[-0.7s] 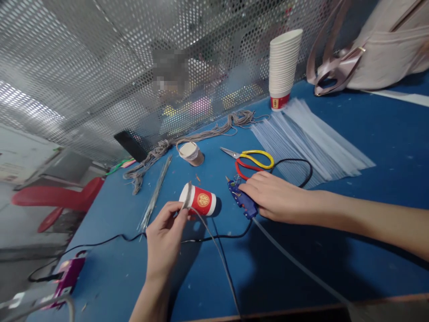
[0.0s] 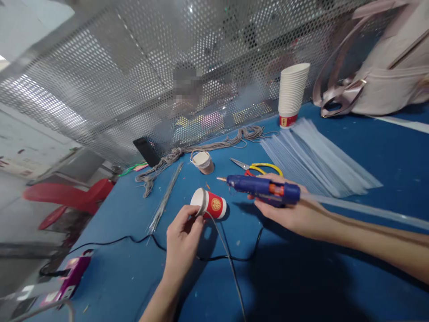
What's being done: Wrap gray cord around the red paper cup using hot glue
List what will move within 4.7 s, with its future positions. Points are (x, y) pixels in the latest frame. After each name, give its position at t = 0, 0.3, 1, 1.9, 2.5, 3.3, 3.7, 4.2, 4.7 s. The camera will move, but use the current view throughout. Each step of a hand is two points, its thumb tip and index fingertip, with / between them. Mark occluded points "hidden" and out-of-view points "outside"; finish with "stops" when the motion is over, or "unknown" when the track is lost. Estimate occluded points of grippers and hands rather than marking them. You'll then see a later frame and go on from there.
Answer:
blue hot glue gun: (263, 188) (252, 196) (236, 225) (236, 229) (236, 235) (236, 238) (239, 235) (241, 229) (241, 228)
gray cord strand: (216, 224) (217, 224) (213, 227) (215, 231) (214, 236) stops
left hand: (202, 215)/(206, 215) (203, 213)/(208, 213) (201, 211)/(208, 201) (205, 212)/(210, 206) (204, 213)/(209, 208) (204, 213)/(210, 208) (204, 214)/(210, 210) stops
right hand: (254, 201)/(246, 193) (247, 209)/(246, 208) (232, 233)/(236, 235) (233, 235)/(236, 239) (234, 240)/(237, 242) (236, 244)/(239, 244) (238, 241)/(240, 241) (237, 236)/(242, 242) (237, 235)/(244, 242)

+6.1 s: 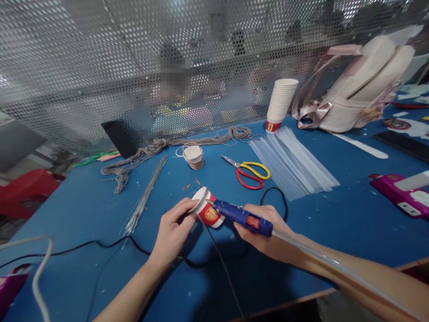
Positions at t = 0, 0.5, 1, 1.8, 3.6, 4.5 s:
blue hot glue gun: (244, 217) (238, 230) (236, 232) (245, 215) (247, 206) (233, 206)
right hand: (239, 226)/(248, 231) (236, 237)/(240, 240) (235, 242)/(238, 243) (240, 224)/(253, 230) (240, 214)/(244, 223) (237, 208)/(231, 207)

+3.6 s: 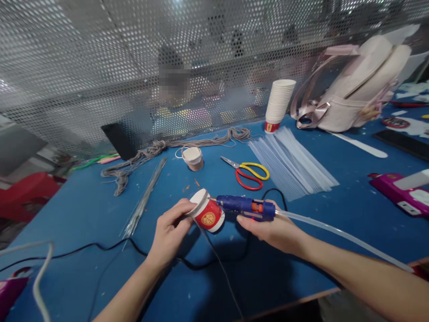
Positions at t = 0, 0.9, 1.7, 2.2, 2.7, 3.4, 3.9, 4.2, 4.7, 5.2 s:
blue hot glue gun: (246, 207) (230, 209) (262, 206) stops
gray cord strand: (208, 238) (205, 234) (204, 204) (205, 206) (204, 205) (204, 207) stops
left hand: (194, 216)/(202, 214) (191, 211)/(197, 210) (201, 216)/(211, 210) (203, 215)/(211, 213) (202, 215)/(208, 217) (200, 215)/(207, 217) (200, 215)/(206, 218) (200, 216)/(205, 221) (197, 218)/(206, 219) (194, 220)/(205, 218)
right hand: (239, 215)/(243, 224) (236, 209)/(231, 209) (209, 207)/(204, 210) (210, 207)/(206, 212) (210, 207)/(206, 209) (210, 207)/(210, 209) stops

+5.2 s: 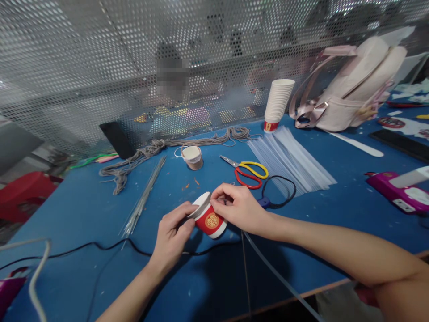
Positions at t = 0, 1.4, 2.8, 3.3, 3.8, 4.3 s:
left hand: (194, 218)/(204, 216) (197, 213)/(204, 215) (205, 216)/(206, 217) (203, 215)/(204, 218) stops
right hand: (212, 203)/(211, 205) (211, 209)/(214, 211) (209, 212)/(212, 220) (207, 213)/(208, 220) (209, 212)/(206, 217) (208, 211)/(208, 216)

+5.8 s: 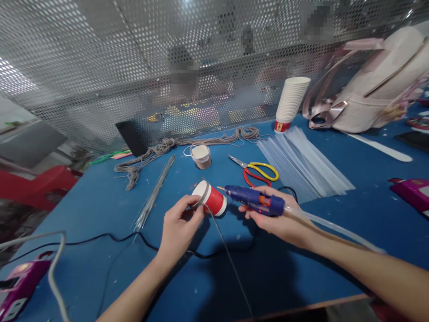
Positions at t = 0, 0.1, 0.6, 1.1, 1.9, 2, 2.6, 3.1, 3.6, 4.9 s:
red paper cup: (212, 199) (212, 199) (213, 201) (216, 200) (217, 201) (217, 201) (216, 201) (216, 202) (216, 202) (217, 208)
blue hot glue gun: (255, 199) (255, 209) (249, 214) (246, 223) (244, 227) (244, 227) (246, 224) (248, 222) (248, 221) (253, 213)
gray cord strand: (217, 226) (218, 226) (224, 232) (226, 235) stops
left hand: (203, 205)/(205, 203) (204, 206)/(205, 203) (208, 209)/(210, 207) stops
right hand: (250, 215)/(245, 198) (250, 223)/(242, 213) (249, 228)/(252, 229) (245, 232)/(242, 229) (245, 234)/(242, 229) (245, 234)/(241, 229) (247, 231)/(244, 227) (248, 229)/(246, 225) (247, 229)/(247, 228) (251, 223)/(263, 227)

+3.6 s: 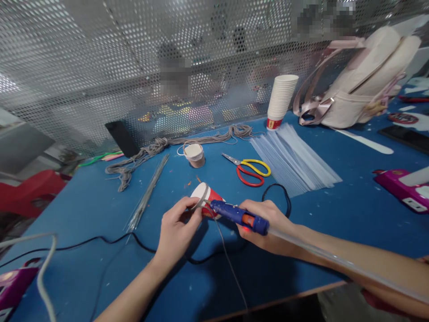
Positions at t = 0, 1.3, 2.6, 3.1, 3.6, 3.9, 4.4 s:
blue hot glue gun: (240, 216) (244, 208) (237, 223) (238, 220) (237, 224) (236, 224) (240, 213)
right hand: (239, 224)/(239, 223) (244, 218)/(254, 221) (238, 230)/(239, 229) (240, 227)/(239, 224) (241, 230)/(237, 225) (240, 230)/(236, 226) (241, 221)/(241, 219)

